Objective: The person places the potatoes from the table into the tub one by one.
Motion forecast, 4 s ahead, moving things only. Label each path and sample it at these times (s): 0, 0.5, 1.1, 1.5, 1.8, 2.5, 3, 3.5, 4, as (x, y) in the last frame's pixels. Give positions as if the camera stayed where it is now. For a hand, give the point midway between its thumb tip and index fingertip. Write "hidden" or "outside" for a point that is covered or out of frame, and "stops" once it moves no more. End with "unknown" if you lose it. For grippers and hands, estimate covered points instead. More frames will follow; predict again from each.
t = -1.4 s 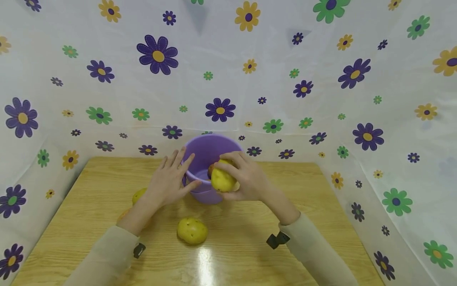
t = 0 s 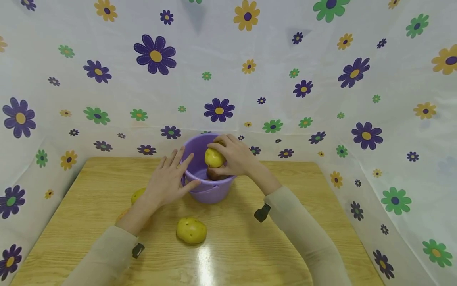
yellow potato: (215, 157) (214, 159) (215, 181) stops
right hand: (212, 158) (212, 158) (212, 159) (212, 156) (213, 156) (216, 163) (217, 170) (219, 178) (219, 189)

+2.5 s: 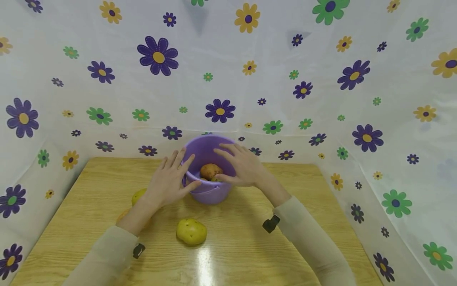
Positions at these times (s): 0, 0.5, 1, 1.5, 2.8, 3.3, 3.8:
right hand: (217, 162) (218, 169) (220, 177) (220, 188) (210, 224) (204, 233) (198, 240)

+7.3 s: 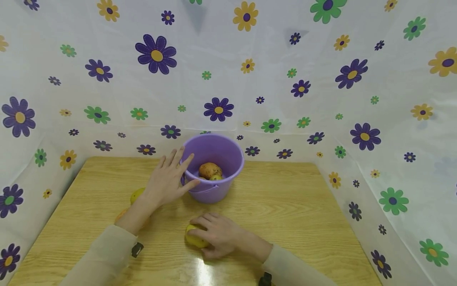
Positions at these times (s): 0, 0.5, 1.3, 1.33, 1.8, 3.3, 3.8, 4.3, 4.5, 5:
yellow potato with dark spots: (199, 235) (201, 232) (204, 222) (204, 222) (206, 214) (218, 173) (219, 167) (220, 157) (220, 154) (221, 150)
right hand: (197, 239) (200, 236) (203, 226) (203, 226) (205, 217) (215, 177) (217, 170) (217, 160) (217, 157) (218, 152)

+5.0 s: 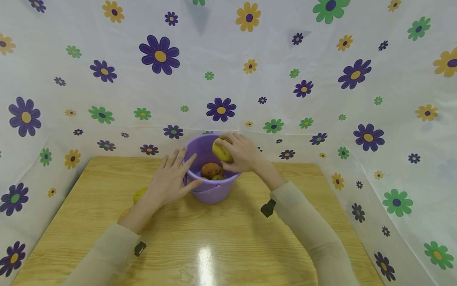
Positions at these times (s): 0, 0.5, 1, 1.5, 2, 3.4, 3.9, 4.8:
yellow potato with dark spots: (224, 150) (224, 151) (224, 151) (226, 169) stops
right hand: (220, 152) (221, 152) (221, 153) (221, 151) (224, 152) (228, 168) (229, 171) (229, 172)

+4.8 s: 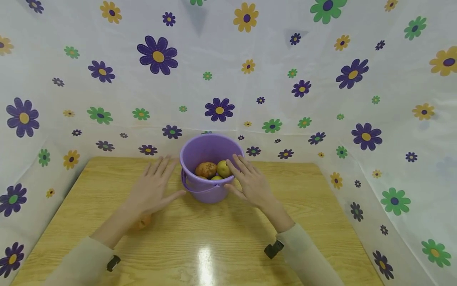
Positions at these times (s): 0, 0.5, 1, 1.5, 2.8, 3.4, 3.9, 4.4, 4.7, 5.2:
left hand: (184, 175) (172, 182) (163, 194) (155, 207) (149, 216) (149, 217) (148, 218) (149, 220) (151, 221) (159, 218)

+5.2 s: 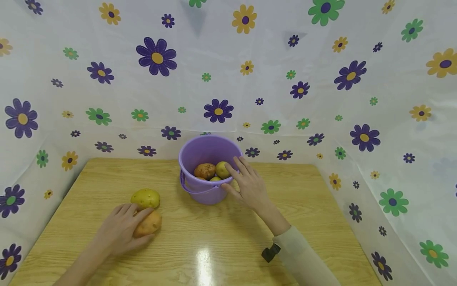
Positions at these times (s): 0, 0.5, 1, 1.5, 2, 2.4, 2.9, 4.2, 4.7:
orange-tan potato: (147, 223) (152, 212) (160, 200) (165, 191) (173, 183) (179, 178) (188, 173) (208, 160) (210, 161)
left hand: (158, 219) (162, 209) (169, 197) (175, 188) (182, 181) (187, 175) (196, 171) (215, 159) (217, 159)

